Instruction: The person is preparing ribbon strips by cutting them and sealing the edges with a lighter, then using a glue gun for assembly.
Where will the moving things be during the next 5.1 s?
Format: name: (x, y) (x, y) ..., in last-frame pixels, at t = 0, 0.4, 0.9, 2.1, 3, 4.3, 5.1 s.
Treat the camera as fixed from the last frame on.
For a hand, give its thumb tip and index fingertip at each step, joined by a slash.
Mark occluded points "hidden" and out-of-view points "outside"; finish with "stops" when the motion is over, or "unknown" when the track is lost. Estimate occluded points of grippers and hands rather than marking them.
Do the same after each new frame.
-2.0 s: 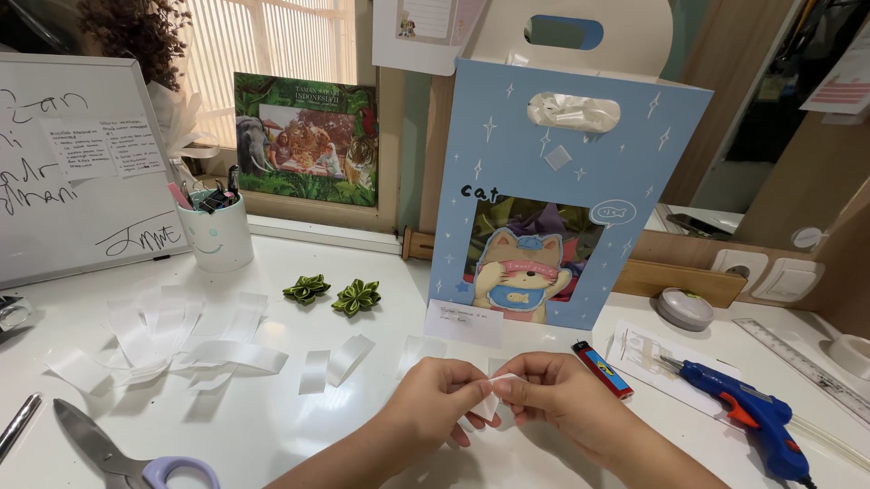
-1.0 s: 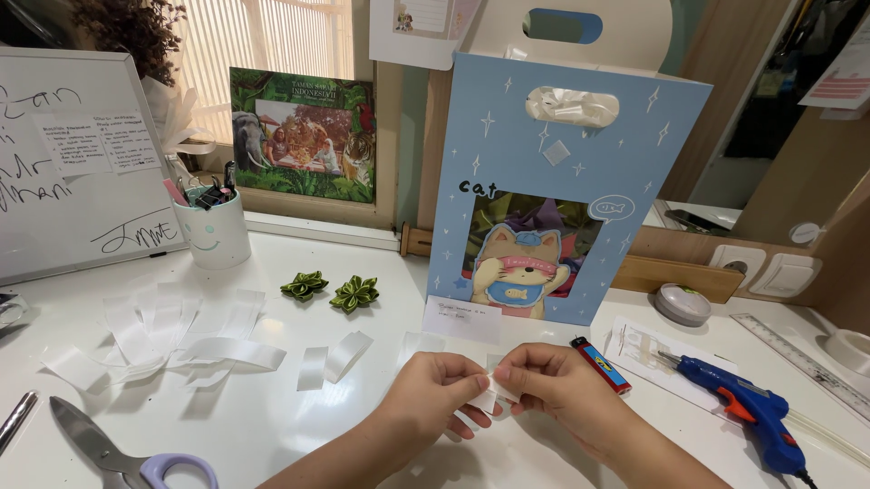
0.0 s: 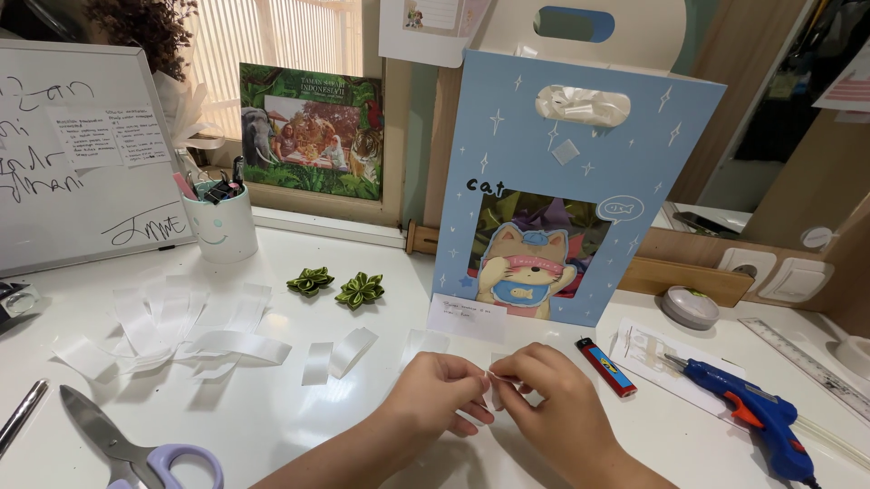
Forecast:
small folded white ribbon piece: (493, 390) (486, 381) (487, 384) (495, 372) (498, 362) (498, 379) (500, 380)
left hand: (482, 382)/(492, 393) (470, 367)/(490, 377) (472, 378)/(482, 387) (478, 373)/(482, 378) (495, 368)/(497, 359) (498, 376)/(505, 371) (492, 370)/(501, 384)
right hand: (501, 379)/(493, 380) (497, 397)/(476, 365) (500, 383)/(480, 368) (509, 376)/(508, 378) (506, 367)/(499, 361) (504, 371)/(509, 383) (502, 382)/(503, 377)

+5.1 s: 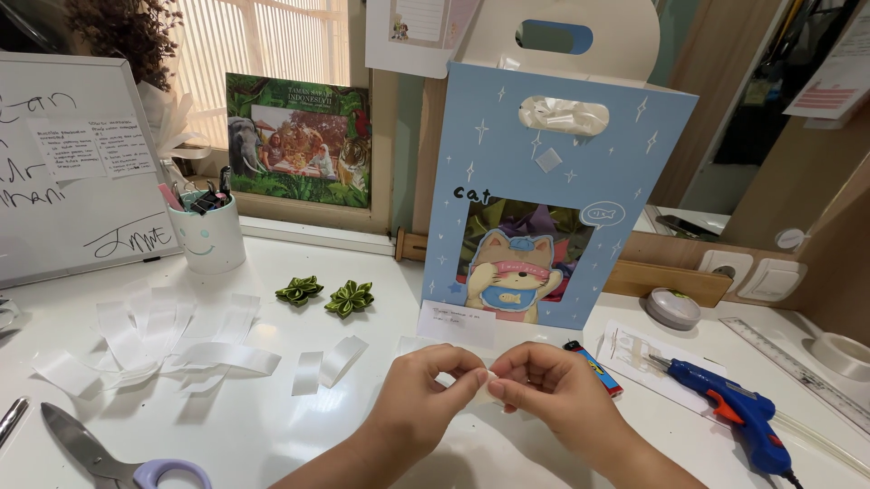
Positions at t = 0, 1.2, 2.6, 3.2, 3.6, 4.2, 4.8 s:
left hand: (480, 374)/(489, 387) (495, 399)/(482, 393) (487, 372)/(493, 384) (481, 383)/(489, 393) (498, 378)/(490, 393) (490, 373)/(494, 386) (490, 371)/(493, 385)

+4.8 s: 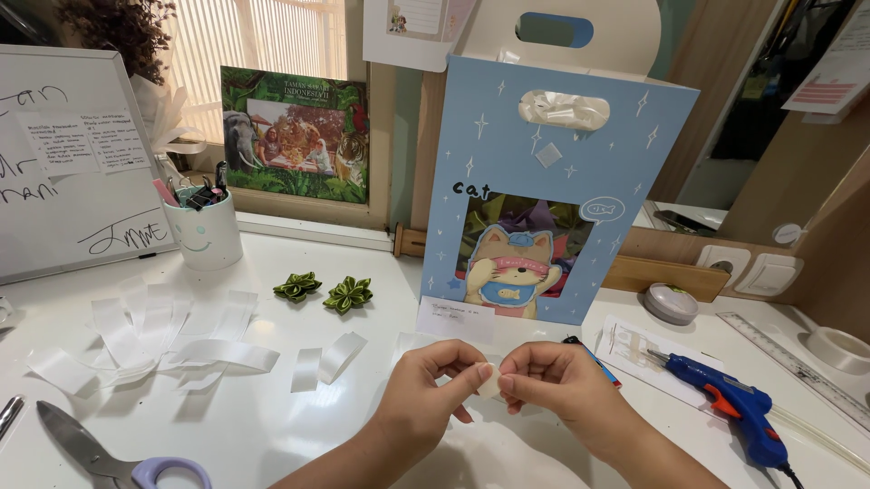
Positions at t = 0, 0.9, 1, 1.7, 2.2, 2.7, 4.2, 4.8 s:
red lighter: (595, 363) hidden hidden (581, 345) (544, 377) (538, 386) (528, 385) (530, 385)
right hand: (498, 379)/(497, 385) (510, 364)/(510, 371) (561, 333)/(555, 339) (580, 353)/(580, 351) (533, 330)/(531, 402) (529, 350)/(533, 415) (523, 364)/(537, 414) (525, 364)/(539, 409)

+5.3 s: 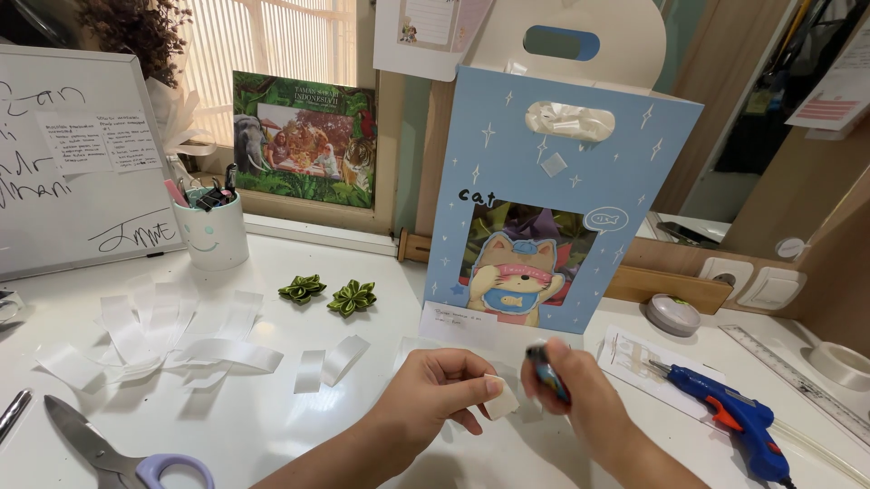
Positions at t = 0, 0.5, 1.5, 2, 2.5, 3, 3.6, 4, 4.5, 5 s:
small folded white ribbon piece: (500, 401) (501, 405) (495, 392) (491, 392) (479, 401) (467, 409) (467, 409) (467, 409) (477, 396) (485, 387)
red lighter: (548, 376) (549, 372) (549, 371) (541, 373) (562, 345) (575, 363) (588, 371) stops
left hand: (502, 381)/(499, 394) (503, 394)/(503, 403) (503, 388)/(499, 387) (498, 383)/(498, 370) (477, 391)/(480, 383) (433, 365)/(440, 369) (464, 418)/(457, 377) (439, 392)/(450, 376) (465, 393)/(473, 396) (465, 381)/(468, 388)
right hand: (552, 337)/(530, 400) (505, 392)/(515, 401) (501, 387)/(509, 393) (497, 389)/(509, 394) (533, 351)/(531, 354) (568, 359)/(579, 338) (500, 386)/(521, 383) (518, 381)/(518, 367) (518, 386)/(502, 374) (505, 401)/(494, 381)

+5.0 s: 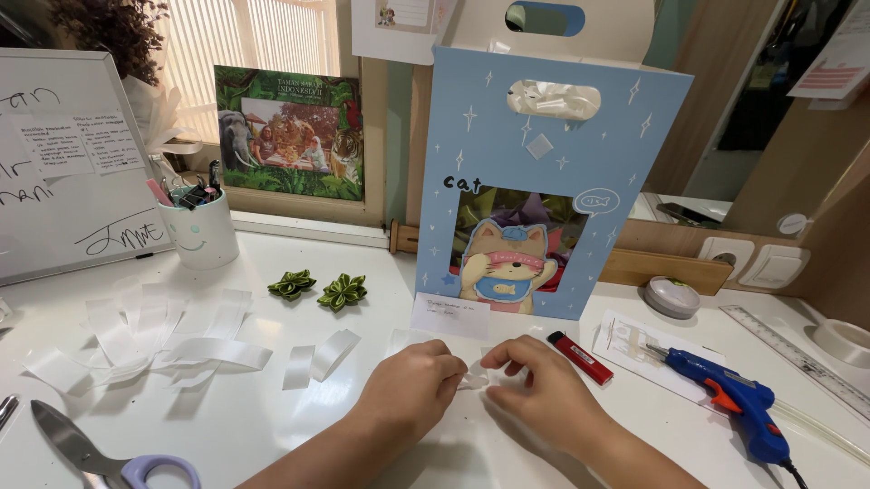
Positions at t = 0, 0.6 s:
left hand: (455, 372)/(459, 379) (445, 372)/(468, 360)

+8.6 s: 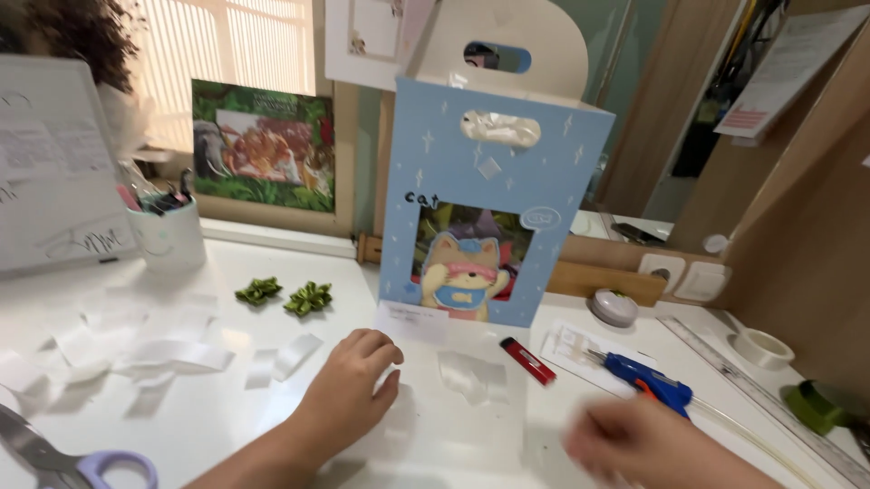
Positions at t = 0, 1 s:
right hand: (566, 439)/(587, 461) (492, 392)/(505, 371)

